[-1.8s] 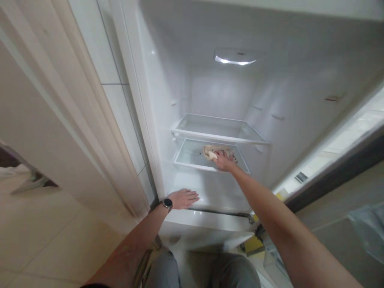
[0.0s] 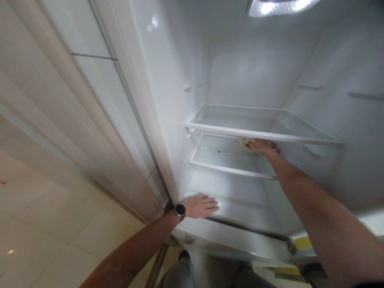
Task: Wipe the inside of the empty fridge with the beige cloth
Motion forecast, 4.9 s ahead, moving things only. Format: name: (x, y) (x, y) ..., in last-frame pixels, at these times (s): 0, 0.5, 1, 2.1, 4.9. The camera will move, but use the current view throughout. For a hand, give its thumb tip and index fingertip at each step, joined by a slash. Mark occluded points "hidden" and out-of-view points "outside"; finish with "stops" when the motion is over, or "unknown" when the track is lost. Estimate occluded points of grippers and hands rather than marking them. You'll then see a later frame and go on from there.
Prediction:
beige patterned cloth: hidden hidden (256, 153) (251, 158) (238, 156)

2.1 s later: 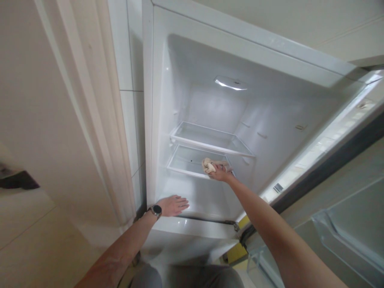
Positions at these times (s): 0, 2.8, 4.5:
beige patterned cloth: (215, 166) (206, 164) (197, 150)
right hand: (210, 172)/(212, 164) (198, 171)/(201, 163) (192, 151)/(196, 147)

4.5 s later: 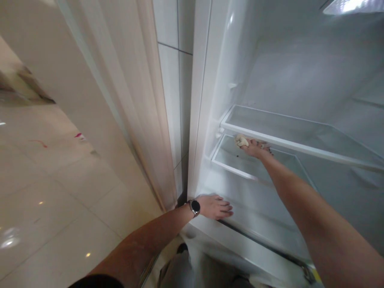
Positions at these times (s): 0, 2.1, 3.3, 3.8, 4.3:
beige patterned cloth: (248, 143) (231, 153) hidden hidden (338, 168)
right hand: (242, 144)/(246, 140) (221, 154)/(226, 146) unknown

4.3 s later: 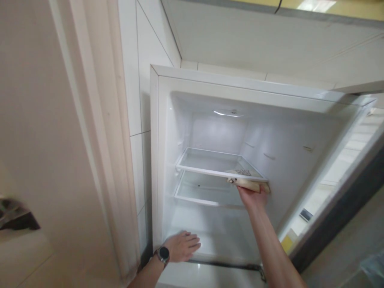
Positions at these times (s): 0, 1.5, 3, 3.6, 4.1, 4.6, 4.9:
beige patterned cloth: (247, 182) (226, 168) (208, 166) (196, 165) (197, 157) (214, 227) outside
right hand: (260, 183)/(254, 175) (238, 169)/(233, 164) (217, 164)/(213, 160) (205, 162)/(199, 158) (206, 155)/(198, 150) (226, 214)/(221, 212) outside/(254, 284)

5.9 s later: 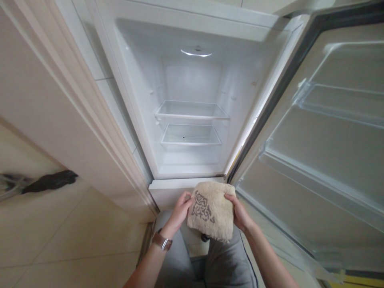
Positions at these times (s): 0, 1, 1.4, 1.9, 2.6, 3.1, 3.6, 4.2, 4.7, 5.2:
beige patterned cloth: (212, 210) (205, 217) (204, 216) (197, 202) (169, 121) (192, 112) (211, 113) (209, 109) (206, 104) (205, 106)
left hand: (195, 199)/(192, 200) (201, 204)/(204, 204) (199, 201)/(202, 201) (193, 191)/(195, 189) (170, 116)/(167, 113) (197, 116)/(202, 112) (219, 118)/(223, 117) (217, 113)/(219, 112) (217, 109)/(217, 107) (211, 112)/(215, 111)
right hand: (224, 196)/(218, 195) (217, 197)/(209, 198) (216, 196)/(211, 193) (213, 186)/(210, 188) (195, 178)/(193, 166) (194, 178)/(191, 164) stops

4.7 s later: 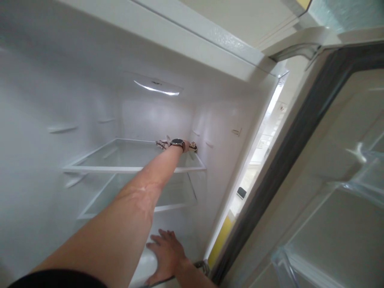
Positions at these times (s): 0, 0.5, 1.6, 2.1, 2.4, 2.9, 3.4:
beige patterned cloth: (178, 145) (175, 149) (163, 152) (160, 145) (159, 142) (159, 145) (138, 159)
left hand: (191, 152)/(191, 149) (183, 157)/(188, 155) (172, 161)/(175, 158) unknown

